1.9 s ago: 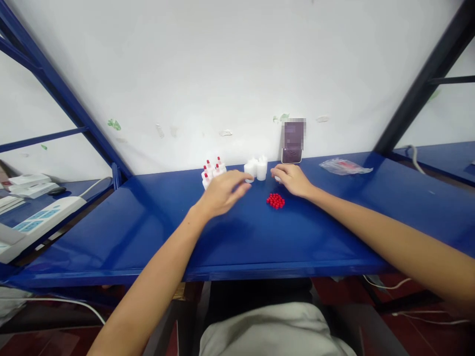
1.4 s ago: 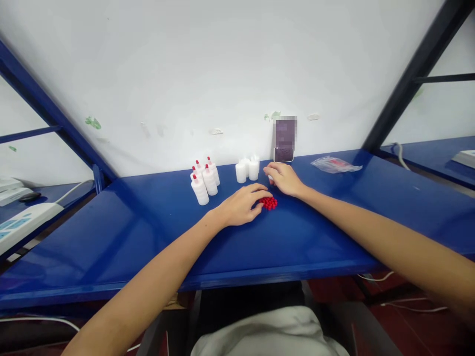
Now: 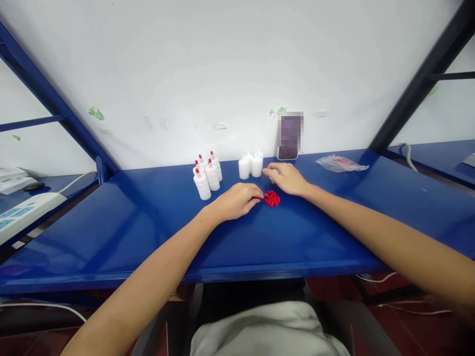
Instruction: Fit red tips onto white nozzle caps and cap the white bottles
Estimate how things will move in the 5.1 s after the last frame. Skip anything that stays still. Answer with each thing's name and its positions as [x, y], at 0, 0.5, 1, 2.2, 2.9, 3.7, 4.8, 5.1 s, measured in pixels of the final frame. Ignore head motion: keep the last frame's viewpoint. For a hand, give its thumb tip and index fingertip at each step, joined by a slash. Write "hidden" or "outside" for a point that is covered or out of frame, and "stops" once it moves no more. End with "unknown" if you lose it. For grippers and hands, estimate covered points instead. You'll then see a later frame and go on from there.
white nozzle cap: hidden hidden [265, 182] [225, 185] hidden hidden [214, 190] [214, 190]
small red tip: hidden [262, 196] [259, 176] [221, 182] [218, 182] [213, 183] stops
left hand: [260, 200]/[266, 202] [259, 197]/[264, 198] [260, 179]/[259, 176] [226, 186]/[226, 185] [262, 183]/[266, 177] [258, 193]/[263, 188] [232, 192]/[235, 186] [241, 201]/[239, 200]
right hand: [263, 170]/[266, 178] [262, 170]/[265, 179] [260, 171]/[268, 187] [259, 172]/[262, 180] [259, 176]/[258, 193] [253, 189]/[247, 187] [256, 178]/[255, 181] [265, 175]/[257, 182]

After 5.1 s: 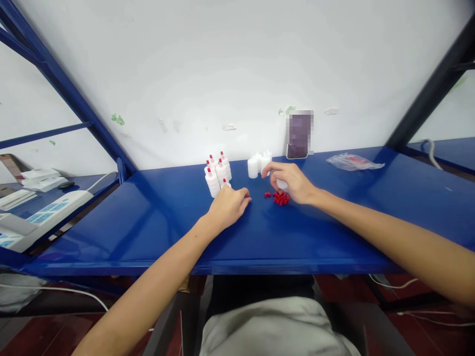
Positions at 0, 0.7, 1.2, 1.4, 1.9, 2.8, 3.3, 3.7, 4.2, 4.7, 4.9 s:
stack of white nozzle caps: [266, 163] [266, 163] [266, 163] [266, 163] [266, 163] [261, 164] [261, 165] [278, 169] [277, 168] [273, 177] [273, 178]
white nozzle cap: [281, 184] [262, 182] [247, 180] [227, 176] [226, 183] stops
small red tip: [250, 199] [243, 188] [236, 178] [232, 177] [224, 175] stops
small red tip: hidden hidden hidden [268, 194] [268, 194] [268, 194] [268, 196] [270, 194] [264, 187] [259, 179] [261, 180]
left hand: [250, 199]/[248, 198] [266, 201]/[265, 200] [240, 180]/[239, 180] [224, 176]/[224, 174] [222, 179]/[221, 172] [265, 198]/[272, 190] [267, 197]/[269, 198] [271, 195]/[269, 195] [266, 188]/[262, 186] [265, 181]/[260, 178] [265, 182]/[262, 180]
right hand: [274, 173]/[266, 181] [265, 199]/[256, 192] [264, 177]/[266, 183] [275, 167]/[287, 179] [282, 175]/[278, 171] [265, 149]/[263, 142] [264, 153]/[263, 147] [283, 155]/[283, 160] [270, 168]/[271, 170] [265, 182]/[270, 181] [265, 183]/[271, 181]

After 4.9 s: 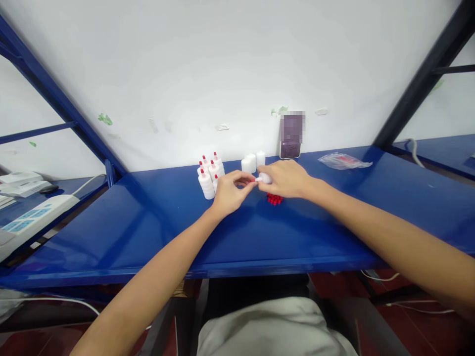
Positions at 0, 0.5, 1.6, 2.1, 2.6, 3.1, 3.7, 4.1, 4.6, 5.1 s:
stack of white nozzle caps: [265, 179] [267, 180] [272, 171] [270, 181] [266, 186] [268, 178] [270, 171] [270, 171] [270, 173] [270, 176]
white nozzle cap: [261, 179] [262, 181] [217, 178] stops
small red tip: [255, 181] hidden [215, 173] [214, 173] [214, 173] [214, 173] hidden hidden hidden hidden
left hand: [258, 183]/[256, 181] [262, 185]/[264, 184] [218, 164]/[219, 161] [262, 183]/[262, 183] [258, 189]/[267, 189] [218, 156]/[215, 159] [233, 172]/[233, 176] [268, 201]/[277, 194] stops
right hand: [259, 184]/[265, 181] [249, 183]/[271, 190] [256, 169]/[266, 178] [258, 191]/[265, 185] [254, 189]/[266, 192] [263, 175]/[269, 185] [267, 161]/[267, 173] [266, 159]/[268, 173] [264, 162]/[268, 172] [264, 164]/[264, 173]

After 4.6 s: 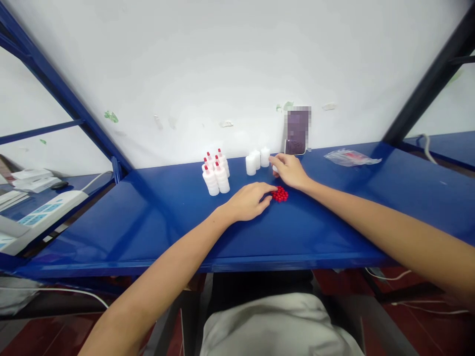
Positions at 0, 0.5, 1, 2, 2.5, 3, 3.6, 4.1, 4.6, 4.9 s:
white nozzle cap: hidden hidden hidden hidden [269, 183] [240, 198] [215, 194] [216, 187] stops
small red tip: hidden hidden [272, 196] [259, 175] [246, 184] [233, 192] [211, 188] [213, 184] [214, 180] [214, 180]
left hand: [271, 198]/[279, 191] [270, 197]/[280, 193] [271, 196]/[276, 196] [261, 178]/[264, 177] [260, 186]/[266, 183] [236, 198]/[236, 197] [213, 192]/[214, 194] [218, 179]/[217, 173] [255, 178]/[267, 172] [259, 180]/[268, 175]
right hand: [269, 158]/[272, 168] [268, 160]/[269, 170] [267, 161]/[269, 171] [258, 174]/[266, 181] [258, 181]/[266, 187] [258, 174]/[266, 182] [229, 192]/[225, 192] [232, 186]/[233, 185] [257, 172]/[256, 173] [260, 176]/[258, 177]

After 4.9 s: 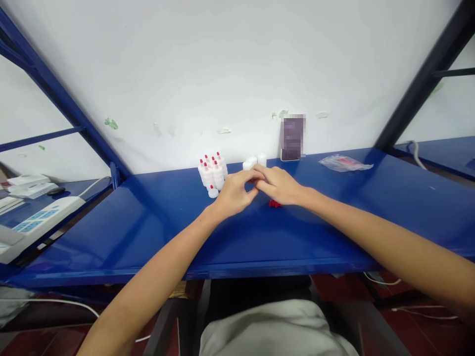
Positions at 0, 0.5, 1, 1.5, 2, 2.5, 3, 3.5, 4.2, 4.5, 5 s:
stack of white nozzle caps: [247, 166] [247, 166] [247, 166] [247, 166] [247, 166] [247, 166] [247, 166] [243, 168] [286, 169] [287, 172] [290, 175]
white nozzle cap: hidden [229, 178] [207, 192] [199, 201] [206, 180] [212, 185] stops
left hand: [255, 186]/[264, 181] [231, 175]/[227, 176] [217, 173]/[214, 175] [204, 200]/[197, 196] [211, 185]/[204, 182] [210, 190]/[212, 183] [230, 190]/[229, 185] [266, 208]/[261, 208] [276, 210]/[274, 199] [275, 210]/[275, 202] [263, 205]/[274, 198]
right hand: [257, 182]/[255, 183] [257, 172]/[257, 173] [268, 171]/[266, 173] [272, 167]/[271, 177] [272, 164]/[272, 175] [270, 165]/[270, 175] [258, 153]/[255, 146] [245, 162]/[241, 156] [283, 153]/[282, 159] [282, 157]/[281, 164] [281, 160]/[279, 169]

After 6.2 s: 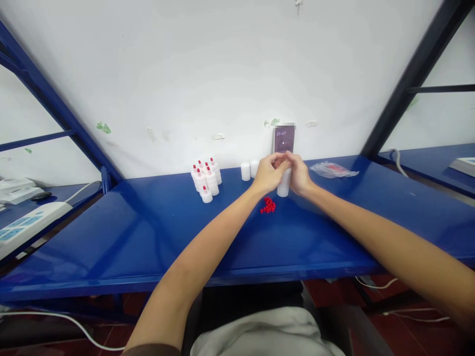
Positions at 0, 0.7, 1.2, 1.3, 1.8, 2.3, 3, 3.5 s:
white nozzle cap: [287, 168] [288, 170] [204, 172] [204, 182] [204, 189] stops
small red tip: hidden hidden hidden hidden [263, 210] [266, 207] [268, 166] [281, 165]
left hand: [293, 160]/[291, 160] [291, 161]/[293, 162] [213, 166]/[213, 166] [202, 177]/[201, 176] [201, 179]/[199, 181] [272, 216]/[265, 208] [269, 167]/[268, 168] [284, 166]/[284, 168]
right hand: [287, 148]/[281, 166] [286, 151]/[284, 168] [271, 158]/[277, 171] [266, 165]/[277, 172] [281, 155]/[279, 170] [276, 159]/[271, 175] [276, 159]/[274, 179] [282, 153]/[273, 173]

